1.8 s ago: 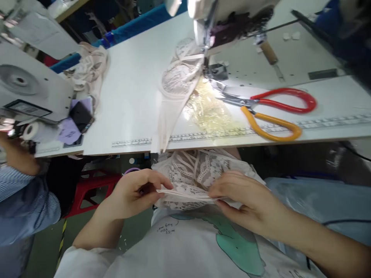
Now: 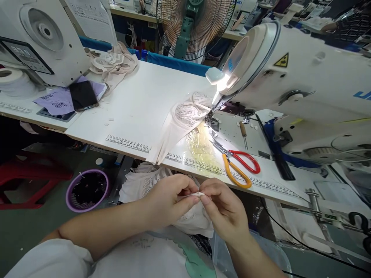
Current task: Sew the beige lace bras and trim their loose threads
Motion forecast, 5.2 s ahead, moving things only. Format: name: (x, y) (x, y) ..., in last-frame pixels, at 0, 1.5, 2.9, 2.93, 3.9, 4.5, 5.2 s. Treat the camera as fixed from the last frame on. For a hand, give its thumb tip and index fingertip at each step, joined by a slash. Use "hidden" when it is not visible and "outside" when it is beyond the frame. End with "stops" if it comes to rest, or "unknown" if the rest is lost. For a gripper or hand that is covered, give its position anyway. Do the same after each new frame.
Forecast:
beige lace bra: (194, 212) (156, 199) (190, 207) (192, 208) (176, 202) (178, 204) (176, 205)
scissors with red and yellow handles: (232, 159) (232, 159) (230, 158) (230, 159) (223, 211) (224, 218) (223, 221)
left hand: (197, 197)/(196, 195) (133, 163)/(130, 164) (188, 179)/(185, 185) (189, 180)/(185, 186) (189, 186)/(184, 188) (195, 191)/(190, 194) (195, 194)/(188, 195)
right hand: (202, 196)/(202, 200) (198, 214)/(197, 225) (245, 180)/(240, 173) (243, 174)/(238, 168) (216, 234)/(231, 219) (228, 232)/(225, 227) (216, 227)/(223, 227)

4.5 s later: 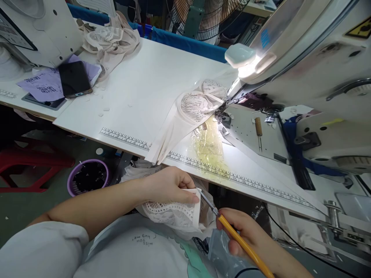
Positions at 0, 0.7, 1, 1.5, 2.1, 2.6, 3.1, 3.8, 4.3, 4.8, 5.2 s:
beige lace bra: (177, 212) (174, 213) (172, 212) (170, 209) (174, 210) (177, 214) (177, 214) (181, 214) (162, 202) (160, 205) (165, 205)
scissors with red and yellow handles: (227, 225) (225, 228) (222, 221) (200, 210) (207, 212) (213, 209) (216, 214) (219, 208) (188, 211) (189, 211) (196, 217)
left hand: (198, 200)/(192, 201) (198, 202)/(189, 203) (193, 199)/(185, 202) (182, 190)/(175, 192) (182, 189)/(182, 192) (185, 195)/(187, 197) (185, 197)/(185, 199) (187, 193)/(184, 195) (172, 175)/(163, 176) (159, 174)/(156, 175) (154, 174)/(155, 175)
right hand: (234, 252)/(228, 237) (219, 241)/(225, 237) (208, 221)/(222, 231) (183, 204)/(191, 204) (189, 204)/(198, 206) (201, 214)/(220, 212) (202, 227)/(220, 216) (201, 221)/(211, 209) (182, 205)/(182, 203) (181, 205)/(184, 211) (185, 209)/(186, 211)

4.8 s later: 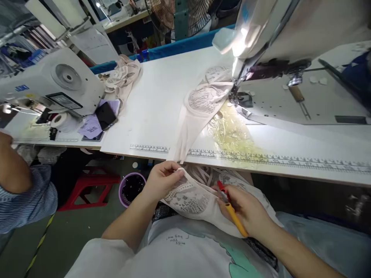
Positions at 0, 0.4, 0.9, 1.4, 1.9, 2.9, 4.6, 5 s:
beige lace bra: (194, 202) (198, 201) (200, 204) (204, 213) (218, 213) (201, 199) (192, 146) (188, 144)
scissors with red and yellow handles: (228, 205) (236, 211) (234, 218) (231, 218) (242, 215) (277, 195) hidden (323, 103)
left hand: (184, 172)/(183, 173) (180, 173)/(180, 173) (185, 176)/(186, 177) (199, 195)/(208, 189) (213, 198)/(211, 200) (186, 185)/(186, 186) (195, 124)/(190, 127) (200, 122)/(195, 127)
right hand: (218, 201)/(224, 206) (223, 203)/(225, 205) (227, 212)/(225, 213) (225, 214)/(235, 222) (239, 211)/(241, 213) (252, 195)/(257, 194) unknown

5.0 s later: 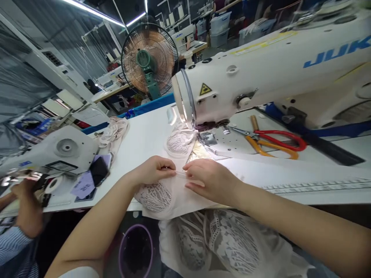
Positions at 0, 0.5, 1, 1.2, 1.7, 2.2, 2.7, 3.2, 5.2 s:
beige lace bra: (171, 195) (166, 204) (166, 209) (165, 212) (176, 201) (175, 203) (181, 218) (183, 213) (162, 197)
left hand: (176, 174)/(174, 177) (174, 183)/(174, 183) (172, 190)/(171, 190) (172, 192)/(169, 193) (173, 181)/(171, 182) (166, 185)/(167, 189) (159, 205)/(163, 206) (182, 193)/(173, 195) unknown
right hand: (190, 183)/(191, 180) (182, 186)/(183, 188) (184, 192)/(191, 196) (214, 204)/(214, 205) (226, 187)/(230, 191) (234, 189)/(241, 189) (259, 218)/(258, 216) (258, 206)/(257, 193) unknown

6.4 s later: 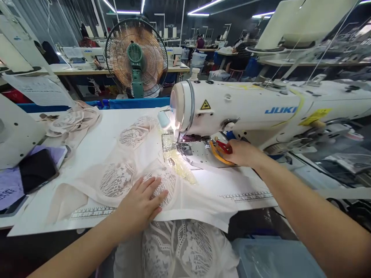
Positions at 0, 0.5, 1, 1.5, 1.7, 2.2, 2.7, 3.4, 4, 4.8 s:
scissors with red and yellow handles: (221, 149) (208, 149) stops
small flat dark metal blade: hidden (240, 162) (241, 161) (170, 172) (157, 166) (156, 167) (159, 170) stops
left hand: (160, 204)/(167, 193) (156, 214)/(163, 198) (158, 190)/(162, 174) (157, 192)/(157, 172) (158, 197)/(157, 175) (160, 198)/(159, 177) (160, 196)/(159, 177) (159, 196)/(161, 178) stops
right hand: (222, 157)/(227, 155) (237, 158)/(237, 154) (239, 161)/(241, 165) (172, 177)/(170, 174) (162, 169)/(164, 174) (161, 171)/(161, 174) (166, 175)/(163, 180) (165, 174)/(164, 179) (170, 176)/(168, 181) (169, 174)/(167, 179)

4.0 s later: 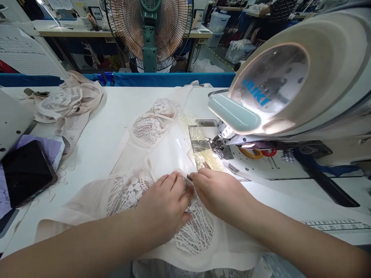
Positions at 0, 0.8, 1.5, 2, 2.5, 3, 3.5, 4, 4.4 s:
beige lace bra: (161, 212) (161, 211) (157, 216) (155, 225) stops
small flat dark metal blade: (190, 178) (190, 177) (220, 192) (190, 188) (186, 186) (206, 196) (196, 193) (198, 192) (210, 199)
left hand: (192, 215)/(192, 187) (190, 215)/(192, 187) (186, 217)/(189, 190) (196, 234)/(190, 195) (196, 239)/(196, 202) (196, 237)/(199, 200) (196, 238)/(198, 200) (195, 235)/(198, 200) (194, 234)/(196, 200)
right hand: (204, 186)/(201, 192) (203, 183)/(200, 189) (226, 197)/(237, 212) (202, 196)/(192, 192) (198, 197)/(192, 196) (225, 206)/(215, 208) (214, 204)/(208, 207) (214, 202)/(205, 200) (227, 209)/(217, 211)

